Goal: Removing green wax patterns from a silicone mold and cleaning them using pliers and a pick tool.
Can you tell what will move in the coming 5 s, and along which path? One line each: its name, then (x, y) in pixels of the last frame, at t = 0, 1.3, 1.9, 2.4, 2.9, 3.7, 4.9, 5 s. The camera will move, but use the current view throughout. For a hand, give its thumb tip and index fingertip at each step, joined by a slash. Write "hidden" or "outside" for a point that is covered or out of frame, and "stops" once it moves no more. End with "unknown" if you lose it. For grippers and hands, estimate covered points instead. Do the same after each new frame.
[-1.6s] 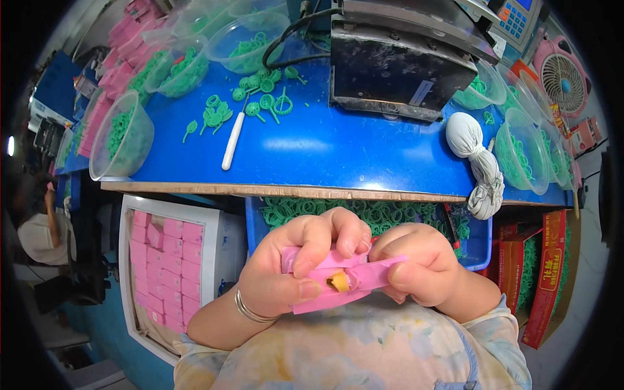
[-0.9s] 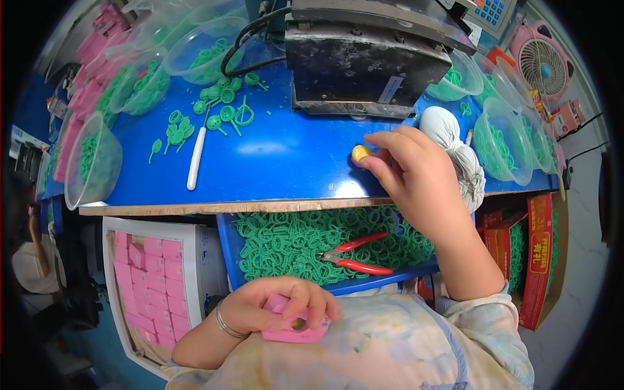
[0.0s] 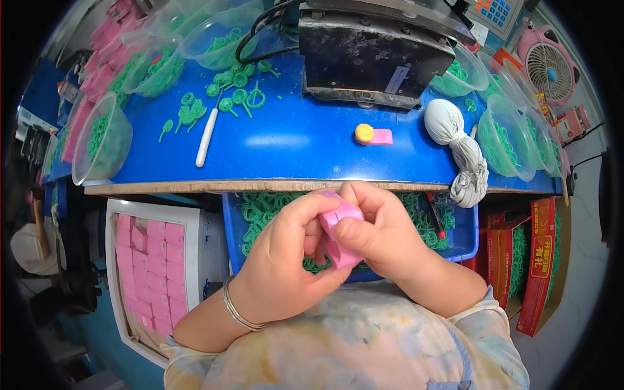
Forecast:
pink silicone mold: (341, 232) (313, 231) (247, 216) (265, 230) (280, 230) (299, 268) (289, 284) (290, 284)
green wax ring pattern: hidden (295, 228) (215, 200) (287, 230) (297, 226) (325, 234) (307, 238) (309, 241)
left hand: (355, 271)/(333, 197) (282, 328)/(295, 187) (155, 222)/(264, 177) (194, 167)/(276, 154) (199, 188)/(279, 171) (307, 255)/(305, 217) (285, 248)/(293, 244) (287, 248)/(293, 245)
right hand: (335, 218)/(353, 224) (391, 204)/(331, 203) (329, 248)/(341, 237) (315, 228)/(304, 206) (301, 248)/(300, 209) (322, 256)/(327, 226) (362, 250)/(371, 252) (362, 252)/(374, 253)

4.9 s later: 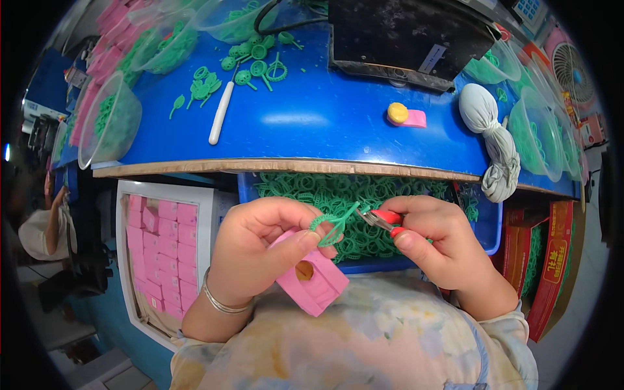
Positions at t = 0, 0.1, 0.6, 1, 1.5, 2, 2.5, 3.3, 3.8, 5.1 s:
pink silicone mold: (309, 276) (311, 277) (315, 259) (325, 259) (289, 241) (297, 226) (331, 241) (349, 236) (360, 257) (353, 294)
yellow plug with pink tab: (405, 115) (405, 115) (405, 115) (405, 115) (405, 115) (405, 115) (396, 126) (349, 220) (342, 246) (373, 277)
green wax ring pattern: (331, 226) (333, 229) (338, 220) (349, 226) (561, 91) hidden hidden hidden hidden hidden
red-handled pliers: (382, 220) (382, 222) (373, 210) (380, 211) stops
left hand: (306, 236)/(315, 232) (309, 237)/(315, 234) (320, 238)/(327, 223) (329, 241)/(337, 229) (235, 197)/(314, 207) (311, 234)/(322, 208) (325, 226)/(332, 190) (336, 218)/(352, 186) (353, 245)/(352, 223) (359, 292)/(361, 257)
right hand: (390, 242)/(397, 243) (390, 245)/(400, 245) (375, 225)/(398, 218) (358, 250)/(378, 243) (568, 114)/(563, 124) (553, 51)/(552, 65) (400, 147)/(402, 117) (379, 242)/(374, 218) (344, 232)/(381, 215) (369, 252)/(377, 254)

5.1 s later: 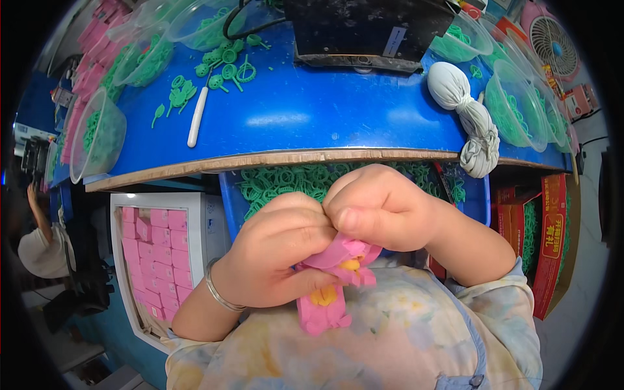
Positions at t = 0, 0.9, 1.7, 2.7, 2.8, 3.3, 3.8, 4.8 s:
pink silicone mold: (331, 280) (327, 237) (331, 243) (313, 206) (323, 210) (339, 227) (286, 141) (340, 116)
yellow plug with pink tab: (349, 261) (326, 230) hidden (317, 211) hidden hidden hidden hidden
clear plastic plate: hidden hidden hidden hidden hidden hidden outside (388, 138)
left hand: (340, 279)/(337, 243) (319, 223)/(309, 193) (325, 253)/(331, 231) (298, 200)/(311, 159) (301, 206)/(323, 165) (337, 258)/(348, 187) (289, 187)/(285, 101) (370, 181)/(321, 73)
right hand: (337, 234)/(352, 239) (334, 240)/(332, 219) (343, 230)/(336, 201) (338, 235)/(342, 200) (335, 235)/(345, 200) (340, 249)/(331, 201) outside (427, 224)/(388, 169)

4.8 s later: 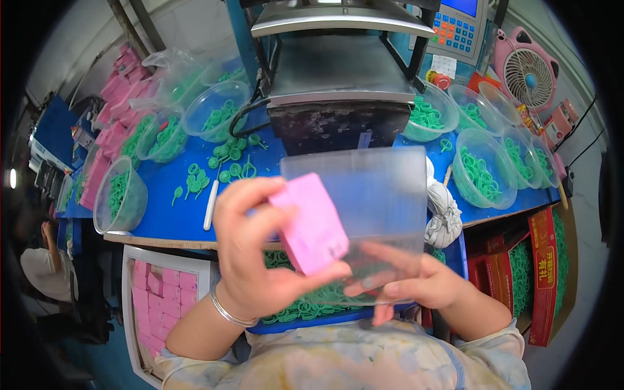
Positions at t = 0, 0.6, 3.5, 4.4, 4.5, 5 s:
pink silicone mold: (310, 223) (326, 232) hidden hidden hidden hidden
clear plastic plate: (366, 219) (366, 242) hidden hidden hidden hidden
pink silicone mold: (339, 39) (339, 39) (141, 282) hidden hidden hidden
pink silicone mold: hidden hidden hidden (291, 299) (278, 297) (273, 299)
yellow plug with pink tab: hidden hidden hidden (306, 289) (297, 295) (332, 284)
left hand: (337, 263)/(293, 200) (339, 285)/(325, 238) (153, 283)/(135, 262) (316, 324)/(295, 286) (310, 322)/(287, 290) (258, 302)/(259, 283)
right hand: (390, 290)/(360, 248) (361, 312)/(334, 289) (492, 138)/(480, 152) (307, 287)/(322, 287) (296, 300)/(312, 301) (347, 268)/(356, 304)

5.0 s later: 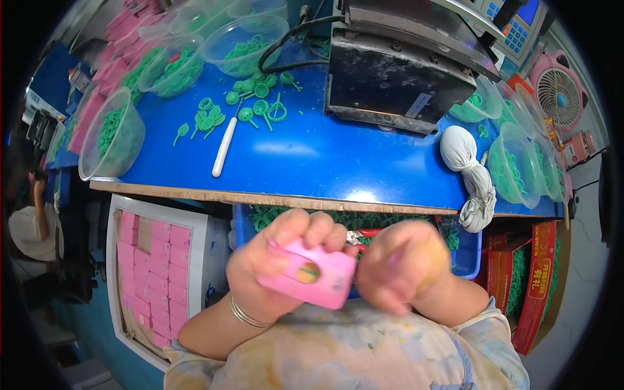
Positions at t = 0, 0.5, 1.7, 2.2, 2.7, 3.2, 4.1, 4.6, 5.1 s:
pink silicone mold: (308, 273) (310, 314) (345, 234) (335, 240) (348, 242) (286, 253) (307, 261) (256, 256) (292, 276)
yellow plug with pink tab: (400, 259) (384, 184) (395, 162) stops
green wax ring pattern: hidden hidden hidden (333, 258) (339, 239) (286, 234) (314, 241) (326, 243) (313, 242)
left hand: (290, 276)/(290, 251) (294, 328)/(314, 300) (356, 330)/(312, 238) (346, 277)/(307, 207) (332, 259)/(307, 202) (219, 183)/(312, 207) (251, 206)/(309, 194) (272, 245)/(244, 207) (306, 260)/(301, 243)
right hand: (408, 241)/(407, 284) (399, 170)/(416, 180) (338, 230)/(369, 248) (341, 265)/(330, 250) (396, 250)/(349, 229) (324, 299)/(339, 231) (316, 271)/(320, 246) (317, 257)/(320, 235) (369, 265)/(380, 251)

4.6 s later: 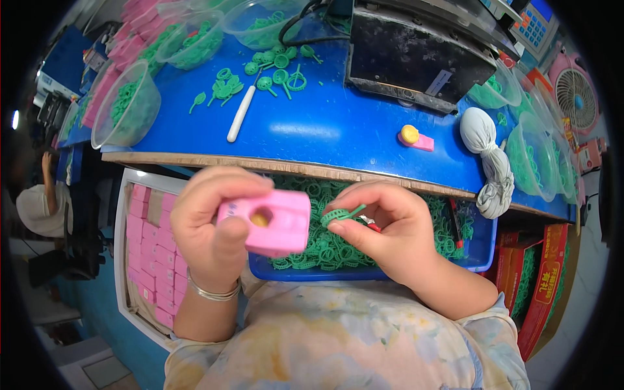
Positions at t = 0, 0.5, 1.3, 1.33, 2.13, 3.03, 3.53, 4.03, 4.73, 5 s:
pink silicone mold: (265, 221) (302, 248) (307, 252) (308, 252) (314, 259) (315, 262) (320, 260) (325, 265) (333, 276) (331, 274)
green wax ring pattern: (339, 214) (326, 212) (325, 215) (326, 216) (342, 234) (324, 238) (328, 238) (337, 241) (347, 247) (345, 245)
knotted white cloth pouch: (489, 158) (489, 158) (489, 158) (489, 158) (489, 158) (489, 158) (470, 146) (465, 158) stops
wooden-handled pick tool: (505, 143) (505, 143) (505, 143) (505, 143) (505, 143) (505, 143) hidden hidden (459, 267) (435, 265)
left hand: (283, 210)/(256, 169) (318, 232)/(314, 212) (311, 229)/(317, 218) (314, 231)/(317, 218) (331, 247)/(334, 229) (325, 252)/(332, 227) (326, 247)/(334, 226) (333, 253)/(344, 228) (339, 254)/(355, 236) (337, 253)/(354, 234)
right hand: (329, 229)/(334, 205) (381, 247)/(393, 233) (385, 243)/(388, 244) (383, 244)/(387, 242) (364, 242)/(376, 225) (410, 207)/(427, 200) (455, 175)/(468, 145) (481, 215)/(488, 212) (440, 285)/(422, 266) (408, 275)/(392, 256)

